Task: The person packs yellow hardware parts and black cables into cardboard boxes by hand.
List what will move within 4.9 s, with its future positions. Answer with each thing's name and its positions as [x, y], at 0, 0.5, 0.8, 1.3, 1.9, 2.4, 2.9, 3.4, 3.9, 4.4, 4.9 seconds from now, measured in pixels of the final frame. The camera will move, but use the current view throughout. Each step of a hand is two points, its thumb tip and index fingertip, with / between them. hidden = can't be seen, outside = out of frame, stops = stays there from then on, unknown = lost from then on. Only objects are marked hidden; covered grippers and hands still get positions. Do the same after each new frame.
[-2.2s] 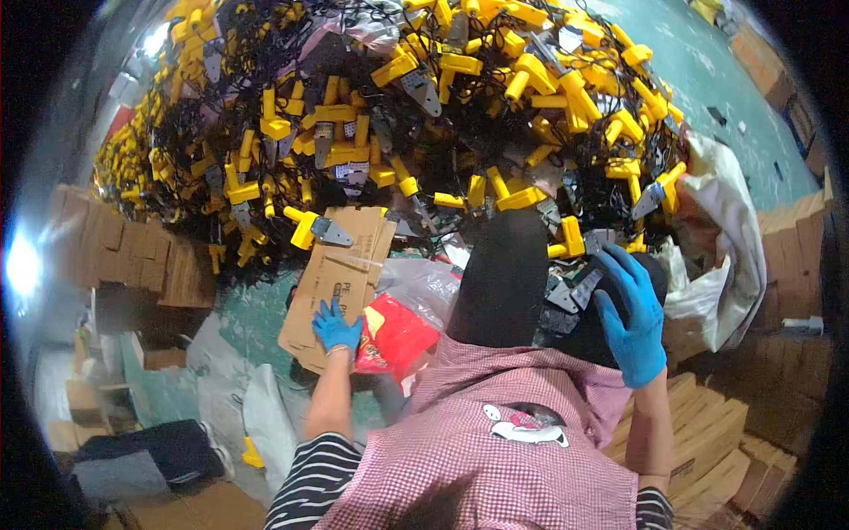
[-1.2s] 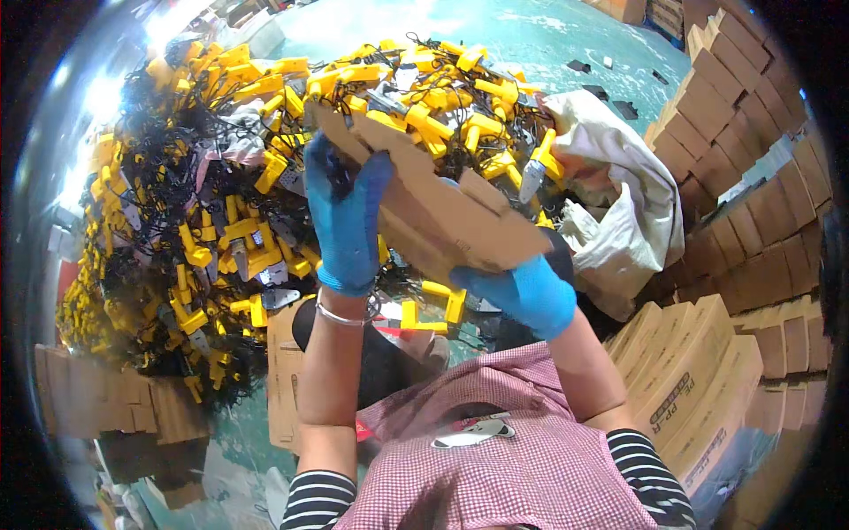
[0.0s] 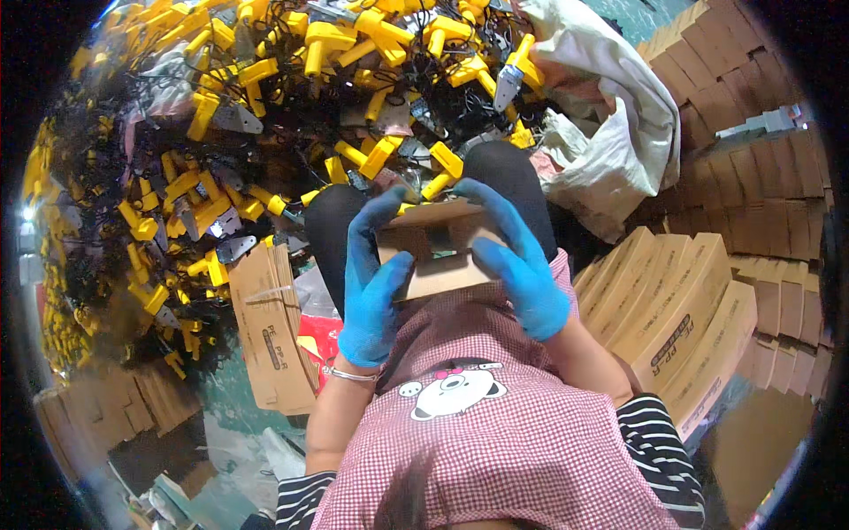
brown PP-R cardboard box: [435, 249] [437, 270] [334, 225] [334, 313] [365, 252] [360, 229] [356, 237] [363, 223] [387, 233] [392, 251] [426, 274]
yellow pipe welder with black cable: [519, 69] [519, 69] [519, 69] [519, 69] [519, 69] [519, 69] [517, 76] [540, 61] [498, 145] [493, 186] [548, 160]
black metal stand plate: hidden hidden hidden hidden [532, 216] [428, 156] [381, 212] hidden hidden hidden hidden
left hand: [415, 260]/[395, 198] [439, 309]/[429, 253] [258, 295]/[230, 255] [200, 317]/[176, 300] [353, 330]/[313, 257] [371, 287]/[348, 208] [369, 314]/[313, 246] [394, 280]/[343, 215] [413, 281]/[377, 213] [413, 291]/[389, 215] [457, 281]/[472, 205]
right hand: [488, 246]/[472, 198] [459, 263]/[466, 216] [471, 235]/[449, 191] [505, 220]/[498, 208] [559, 233]/[548, 222] [457, 201]/[445, 192] [537, 91]/[549, 82] [557, 85]/[574, 62] [523, 171]/[542, 138] [511, 173]/[499, 194] [513, 109]/[498, 114]

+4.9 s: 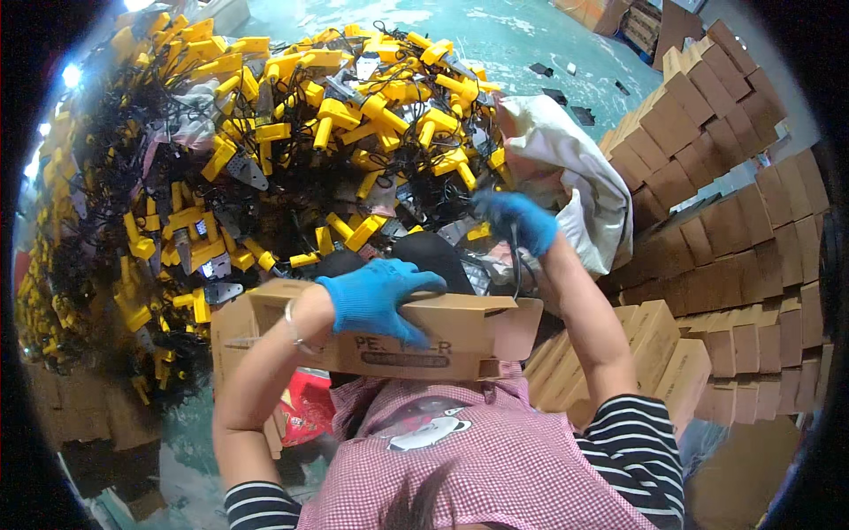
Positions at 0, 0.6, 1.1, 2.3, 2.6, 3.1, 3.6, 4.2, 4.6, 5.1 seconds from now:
brown PP-R cardboard box: [398, 334] [458, 220] [424, 268] [433, 245] [438, 231] [419, 252] [407, 269] [403, 266] [411, 267] [410, 261]
yellow pipe welder with black cable: [507, 245] [493, 206] hidden hidden hidden hidden hidden hidden hidden hidden
small clear bag of metal parts: hidden hidden hidden [303, 337] [460, 267] [423, 267] hidden hidden hidden hidden
left hand: [423, 340]/[439, 281] [424, 270]/[412, 191] [419, 301]/[401, 250] [308, 353]/[298, 349] [403, 290]/[410, 275] [392, 262]/[375, 211] [376, 300]/[385, 258] [377, 286]/[377, 259] [383, 296]/[384, 281] [377, 273]/[385, 251]
right hand: [480, 201]/[468, 205] [602, 232]/[623, 189] [454, 306]/[439, 302] [478, 279]/[461, 262] [493, 285]/[471, 267] [451, 254]/[468, 199] [436, 303]/[431, 255] [432, 279]/[423, 236] [452, 287]/[437, 243] [443, 277]/[426, 246]

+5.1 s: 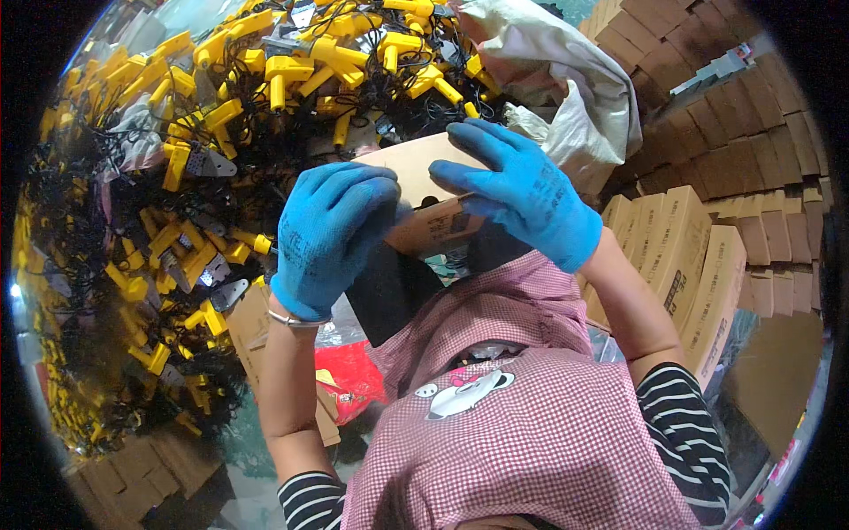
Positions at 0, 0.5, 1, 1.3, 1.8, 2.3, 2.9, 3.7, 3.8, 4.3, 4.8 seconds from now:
brown PP-R cardboard box: [422, 189] [420, 190] [420, 195] [451, 185] [466, 197] [481, 203] [479, 203] [464, 204] [469, 204] [438, 193] [464, 248]
left hand: [386, 216]/[388, 186] [377, 208]/[367, 189] [390, 259]/[393, 226] [419, 139]/[422, 126] [443, 162]/[443, 152] [453, 173]/[455, 159] [459, 187]/[467, 172] [449, 196]/[472, 177] [447, 199]/[475, 177] [428, 233]/[455, 191] [497, 320]/[542, 302]
right hand: [465, 199]/[437, 167] [475, 187]/[447, 154] [478, 210]/[453, 176] [462, 284]/[447, 276] [477, 271]/[478, 252] [482, 267]/[482, 261] [490, 251]/[476, 257] [477, 251]/[471, 254] [474, 253]/[472, 252] [558, 217]/[553, 197] [553, 201]/[508, 215]

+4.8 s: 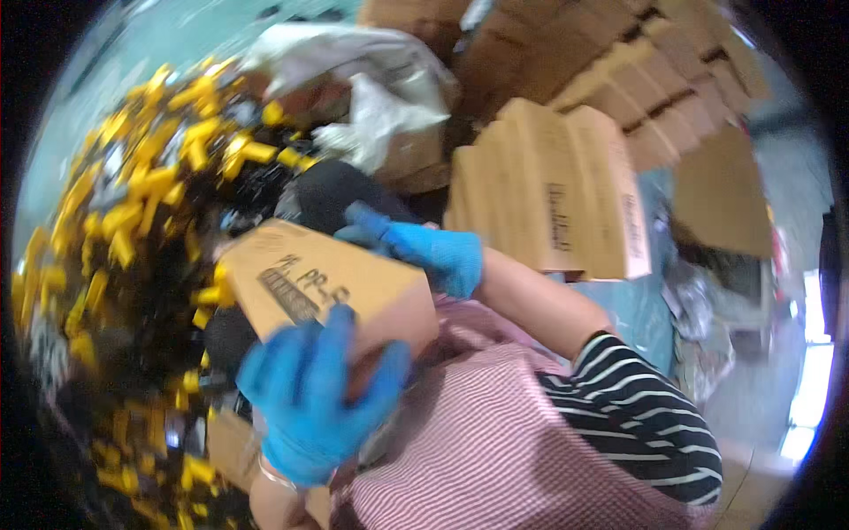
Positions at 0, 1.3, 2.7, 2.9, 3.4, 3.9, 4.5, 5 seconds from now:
brown PP-R cardboard box: [332, 291] [578, 159] stops
brown PP-R cardboard box: [236, 448] [270, 475] [166, 393] [217, 351] [271, 351] [273, 364] [227, 426] [273, 381]
left hand: [366, 357]/[379, 329] [307, 463]/[279, 474] [235, 378]/[198, 317] [287, 332]/[219, 298] [355, 361]/[295, 328] [344, 368]/[284, 332] outside [300, 444]/[210, 416]
right hand: [363, 211]/[341, 244] [393, 168]/[369, 140] [280, 255]/[242, 211] [315, 276]/[264, 237] [344, 279]/[308, 264] [326, 320]/[295, 279] [316, 303]/[293, 288] [438, 234]/[441, 228]

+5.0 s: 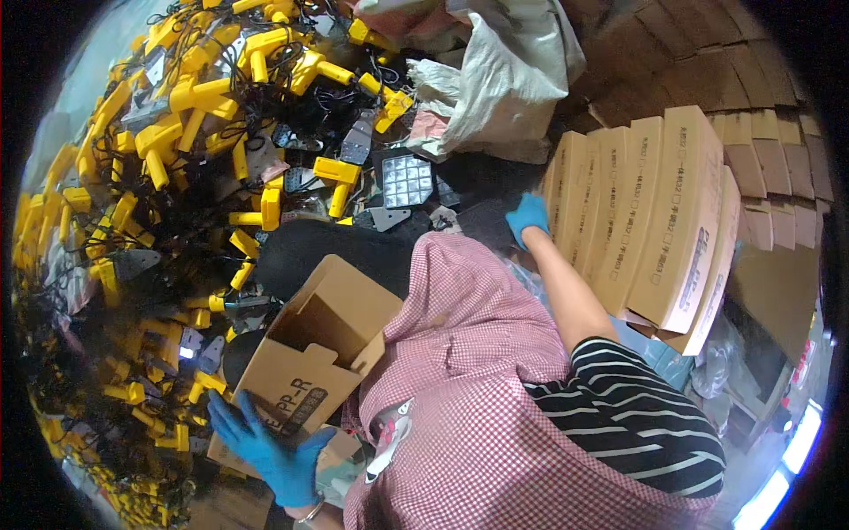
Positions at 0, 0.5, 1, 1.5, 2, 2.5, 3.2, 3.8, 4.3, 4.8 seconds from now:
brown PP-R cardboard box: [308, 364] [284, 325] [279, 343] [276, 361] [267, 325] [289, 312] [281, 338] [293, 317] [325, 291] [343, 329]
yellow pipe welder with black cable: [338, 172] [338, 172] [338, 172] [338, 172] [338, 172] [338, 172] [412, 107] [445, 144] [371, 190] [402, 203]
black metal stand plate: [491, 223] [476, 182] [307, 263] [295, 287] [327, 203] [294, 288] hidden hidden hidden hidden
left hand: [321, 419]/[235, 386] [312, 376]/[248, 345] [318, 380]/[245, 350] [314, 403]/[245, 371] [305, 375]/[236, 338] [323, 370]/[249, 340] [327, 374]/[267, 352] [345, 352]/[287, 314] [385, 320]/[319, 266] [337, 306]/[317, 279]
right hand: [514, 211]/[519, 203] [489, 169]/[489, 150] [379, 290]/[346, 292] [342, 292]/[320, 279] [379, 204]/[362, 185] [320, 191]/[308, 194] [440, 8]/[431, 10] [514, 34]/[501, 40] [384, 216]/[378, 213] [380, 118]/[364, 127]

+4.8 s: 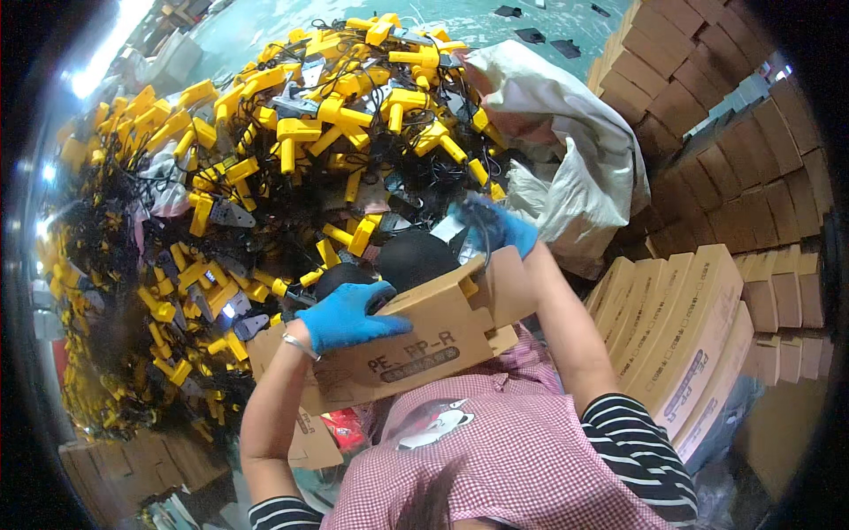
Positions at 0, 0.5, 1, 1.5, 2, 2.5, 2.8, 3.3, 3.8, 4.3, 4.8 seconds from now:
brown PP-R cardboard box: [398, 338] [443, 181] [374, 271] [366, 294] [387, 263] [407, 264] [421, 270] [422, 266] [398, 274] [395, 310] [377, 298]
yellow pipe welder with black cable: [474, 272] [530, 199] [369, 264] hidden hidden hidden hidden hidden hidden hidden hidden
small clear bag of metal parts: hidden hidden hidden hidden hidden hidden [347, 374] [402, 333] [416, 297] hidden hidden
red and clear plastic bag: [344, 427] [344, 427] [344, 427] [344, 427] [325, 390] [326, 377] [304, 426] stops
left hand: [405, 317]/[394, 294] [375, 274]/[358, 186] [381, 319]/[290, 266] [395, 271]/[405, 245] [355, 351]/[358, 347] [369, 380]/[367, 380] [350, 377]/[348, 371] [378, 336]/[372, 313] [377, 293]/[344, 235] [360, 337]/[362, 313] [353, 309]/[334, 295]
right hand: [485, 199]/[470, 200] [550, 227]/[546, 189] [430, 266]/[431, 259] [415, 319]/[377, 253] [417, 289]/[398, 260] [446, 294]/[419, 264] [447, 329]/[451, 299] [487, 332]/[485, 318] [455, 278]/[455, 192] [441, 313]/[430, 272] [408, 298]/[386, 259]

